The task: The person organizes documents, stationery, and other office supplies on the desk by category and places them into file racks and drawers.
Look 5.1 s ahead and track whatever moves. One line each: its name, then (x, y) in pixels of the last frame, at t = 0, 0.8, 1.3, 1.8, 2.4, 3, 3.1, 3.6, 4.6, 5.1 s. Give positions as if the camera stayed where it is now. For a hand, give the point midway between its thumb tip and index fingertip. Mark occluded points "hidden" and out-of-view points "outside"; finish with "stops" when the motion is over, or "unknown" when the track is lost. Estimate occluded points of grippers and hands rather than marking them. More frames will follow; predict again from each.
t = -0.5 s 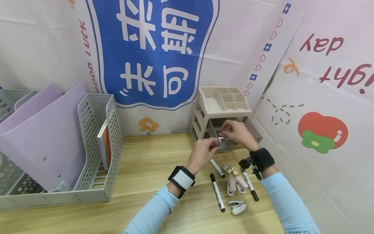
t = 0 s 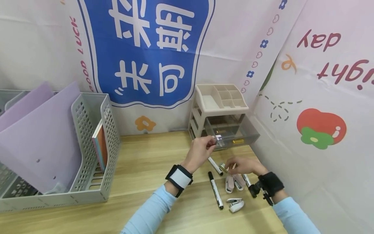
yellow eraser with dark label: (224, 167) (223, 164) (224, 162) (229, 133) (227, 136) (225, 139) stops
tan eraser: (232, 169) (232, 169) (232, 169) (232, 169) (232, 169) (232, 169) (232, 169) (232, 167) (237, 163) (233, 130)
right hand: (222, 169) (218, 164) (217, 164) (221, 132) (219, 137) (230, 142) (232, 154) (227, 165) (228, 159) (226, 128)

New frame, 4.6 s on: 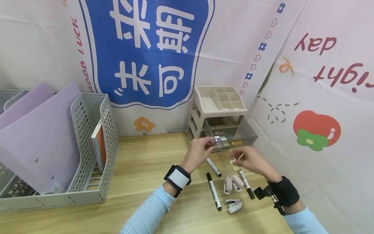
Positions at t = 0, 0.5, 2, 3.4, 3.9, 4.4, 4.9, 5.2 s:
tan eraser: (235, 164) (232, 131) hidden hidden hidden hidden hidden hidden
translucent drawer with gold handle: (231, 134) (231, 134) (228, 128) (223, 121) stops
white marker with black cap: (245, 183) (245, 183) (245, 183) (245, 183) (245, 183) (247, 180) (253, 180) (249, 175)
left hand: (209, 146) (209, 147) (203, 115) (202, 114) (201, 122) (207, 157) stops
right hand: (227, 159) (225, 129) (225, 133) (227, 150) (242, 172) (237, 171) (240, 169) (242, 171)

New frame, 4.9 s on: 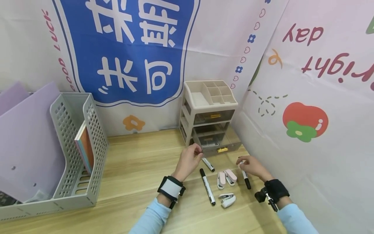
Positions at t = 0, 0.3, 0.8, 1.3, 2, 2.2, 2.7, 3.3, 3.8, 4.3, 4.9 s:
white marker with black cap: (244, 174) (241, 171) (236, 157) (235, 149) (210, 142) (202, 141) (195, 139) stops
white marker with black cap: (207, 187) (207, 187) (207, 187) (207, 187) (207, 187) (207, 187) (207, 187) (206, 187) (214, 177) (218, 150) (199, 140)
right hand: (233, 164) (234, 166) (231, 163) (231, 154) (205, 143) (197, 141) (198, 140) (201, 187) (210, 182) (209, 148) (196, 139)

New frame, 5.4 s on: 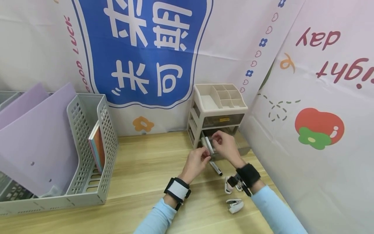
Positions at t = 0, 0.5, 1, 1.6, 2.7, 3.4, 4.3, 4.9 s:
white marker with black cap: (215, 167) (215, 167) (212, 167) (224, 176) (212, 144) stops
right hand: (208, 141) (213, 171) (212, 174) (227, 185) (212, 148) (220, 164) (206, 166) unknown

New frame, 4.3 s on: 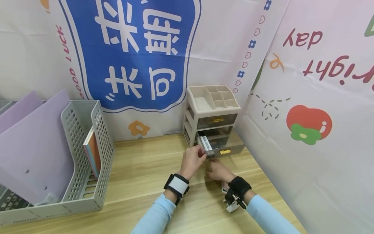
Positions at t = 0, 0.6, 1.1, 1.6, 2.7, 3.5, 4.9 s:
translucent drawer with gold handle: (220, 144) (220, 144) (220, 144) (220, 144) (220, 144) (220, 145) (214, 132)
white marker with black cap: hidden hidden (209, 168) (213, 163) (210, 144) (215, 143) hidden
left hand: (200, 154) (199, 154) (199, 154) (198, 154) (201, 158) (197, 115) (195, 116)

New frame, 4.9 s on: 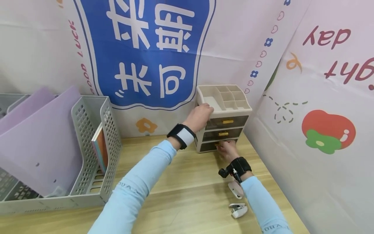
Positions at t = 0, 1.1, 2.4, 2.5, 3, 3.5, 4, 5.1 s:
translucent drawer with gold handle: (217, 146) (224, 157) stops
pink mini stapler: (235, 190) (235, 190) (229, 188) (228, 185) (217, 155) (210, 160) stops
pink mini stapler: (240, 188) (240, 188) (240, 188) (240, 188) (240, 188) (240, 188) (240, 188) (234, 171)
left hand: (204, 116) (205, 116) (205, 166) stops
right hand: (214, 142) (226, 165) (223, 187) (221, 183) (213, 151) (204, 158) (229, 154) (227, 167)

